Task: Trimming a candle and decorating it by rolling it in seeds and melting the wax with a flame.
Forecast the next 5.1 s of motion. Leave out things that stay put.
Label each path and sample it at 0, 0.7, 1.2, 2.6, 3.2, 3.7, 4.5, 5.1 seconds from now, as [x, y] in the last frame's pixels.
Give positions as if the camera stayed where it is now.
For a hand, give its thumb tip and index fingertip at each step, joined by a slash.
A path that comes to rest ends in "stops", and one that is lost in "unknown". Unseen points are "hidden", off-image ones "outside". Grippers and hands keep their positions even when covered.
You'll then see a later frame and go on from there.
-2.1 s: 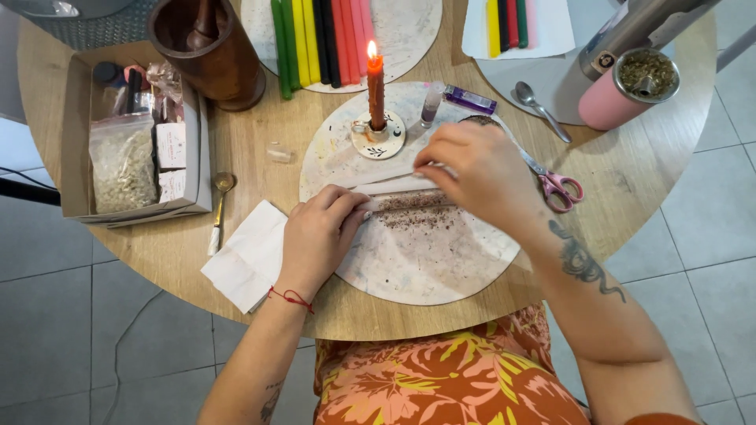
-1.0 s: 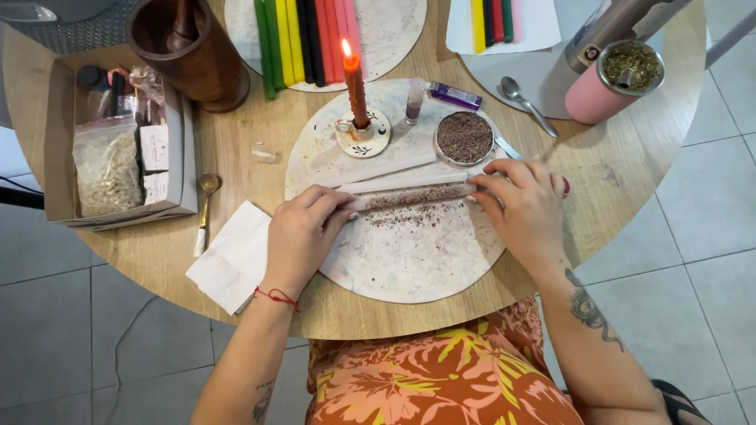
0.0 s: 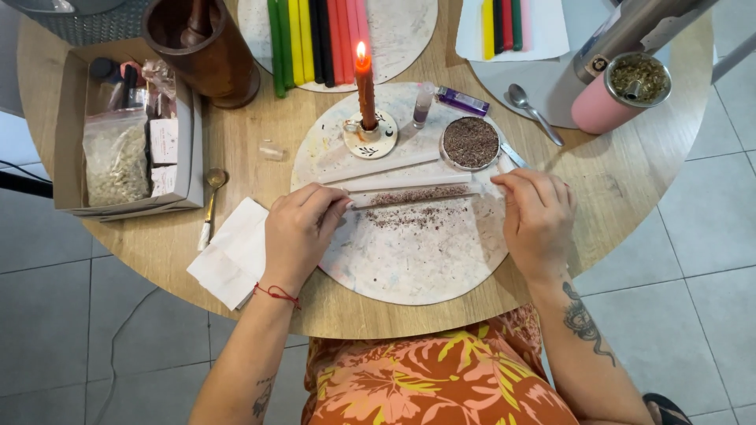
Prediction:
left hand: [348, 200]/[345, 199] [347, 196]/[341, 203] [346, 198]/[340, 205] [329, 192]/[334, 187] [341, 196]/[338, 198] stops
right hand: [506, 183]/[497, 182] [502, 181]/[496, 178] [492, 186]/[495, 187] [524, 180]/[513, 170] [505, 183]/[504, 187] [518, 180]/[516, 176] [510, 184]/[511, 186] [531, 186]/[522, 182]

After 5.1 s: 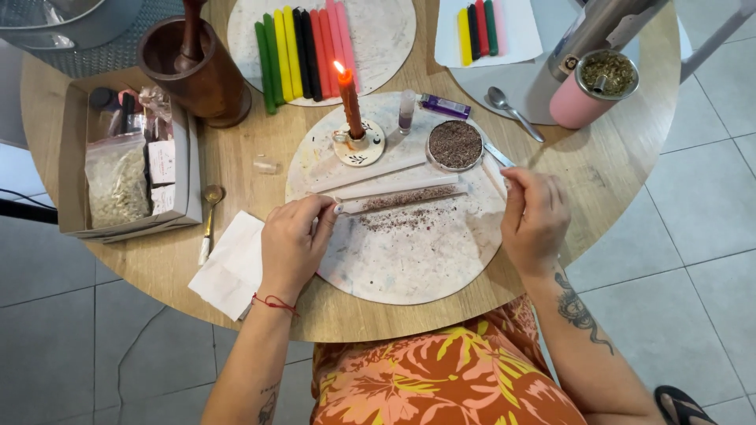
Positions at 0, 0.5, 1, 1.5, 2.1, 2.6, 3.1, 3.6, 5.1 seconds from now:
white taper candle: hidden hidden hidden [514, 204] [514, 204] [519, 199] [441, 99] [409, 87] [544, 168]
left hand: [335, 204]/[332, 208] [335, 204]/[332, 208] [335, 205]/[333, 208] [332, 204]/[331, 206] [308, 187]/[312, 176] [307, 179]/[309, 178] [320, 182]/[318, 182] [319, 184]/[316, 184] [350, 217]/[342, 205]
right hand: [512, 179]/[504, 176] [514, 180]/[511, 182] [500, 190]/[505, 200] [530, 149]/[528, 150] [511, 161]/[524, 173] [529, 211]/[545, 212] [474, 111]/[459, 94] [435, 94]/[422, 81] [555, 169]/[547, 156]

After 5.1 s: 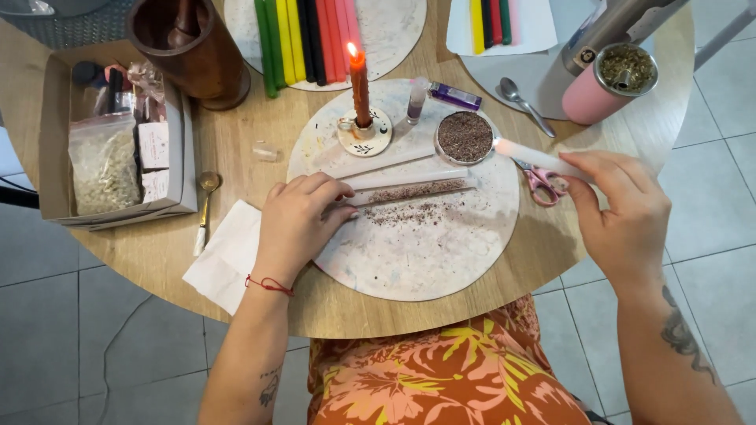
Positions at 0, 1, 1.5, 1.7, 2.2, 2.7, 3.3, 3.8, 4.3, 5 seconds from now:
white taper candle: [562, 168] [543, 166] [544, 165] [544, 165] [543, 163] [543, 162] [543, 160] [543, 159] [542, 159] [536, 159]
right hand: [573, 169]/[566, 155] [569, 159]/[529, 160] [570, 156]/[528, 154] [571, 155]/[527, 154] [559, 151]/[528, 152] [566, 152]/[528, 150] [566, 150]/[528, 149] [563, 148]/[529, 148] [562, 150]/[526, 149] [560, 148]/[522, 149]

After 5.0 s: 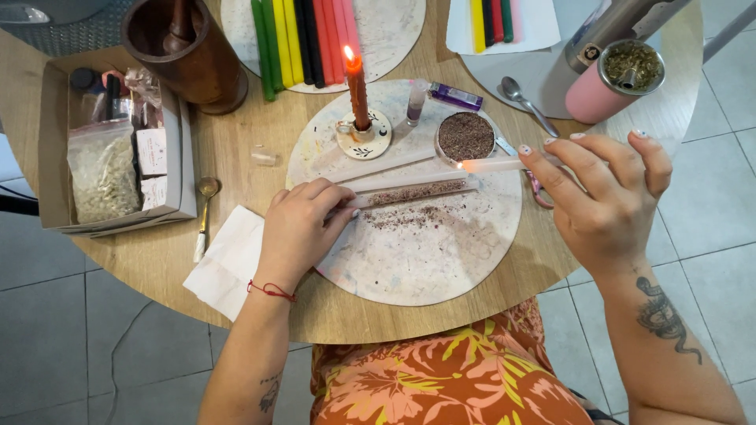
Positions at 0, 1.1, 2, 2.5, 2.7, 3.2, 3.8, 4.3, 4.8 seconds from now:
white taper candle: [540, 162] [538, 162] [558, 157] [556, 157] [556, 156] [551, 154] [544, 161] stops
right hand: [564, 150]/[526, 151] [559, 154]/[521, 152] [562, 156]/[530, 151] [556, 156]/[528, 153] [559, 155]/[527, 149] [549, 162]/[519, 153] [552, 152]/[517, 154] [547, 150]/[516, 152] [556, 148]/[519, 152]

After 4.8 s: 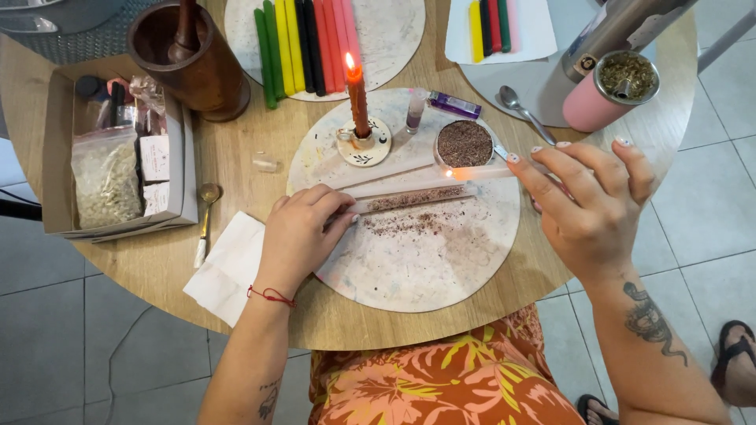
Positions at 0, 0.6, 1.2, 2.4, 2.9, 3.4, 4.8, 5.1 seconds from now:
right hand: [549, 157]/[513, 161] [543, 159]/[506, 160] [543, 160]/[506, 161] [539, 157]/[505, 162] [534, 156]/[503, 161] [529, 153]/[502, 162] stops

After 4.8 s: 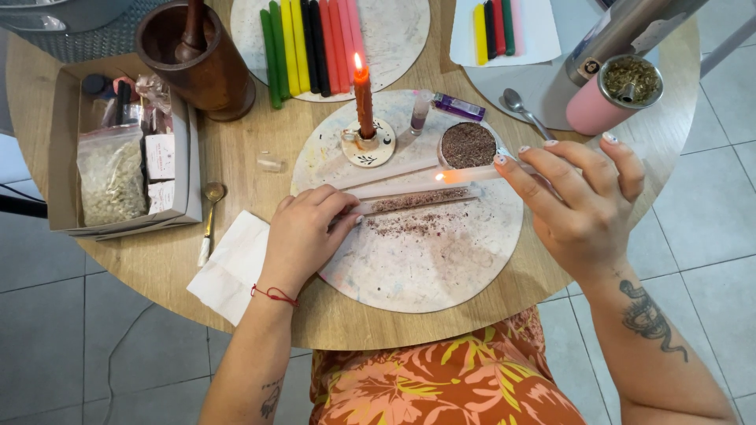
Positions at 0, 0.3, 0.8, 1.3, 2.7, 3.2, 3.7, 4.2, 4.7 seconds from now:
white taper candle: [528, 168] [528, 167] [524, 168] [521, 167] [517, 166] [516, 166] stops
right hand: [533, 158]/[501, 161] [534, 155]/[502, 161] [528, 156]/[496, 162] [524, 156]/[495, 161] [521, 158]/[490, 159] [516, 155]/[489, 158] [515, 158]/[486, 158] stops

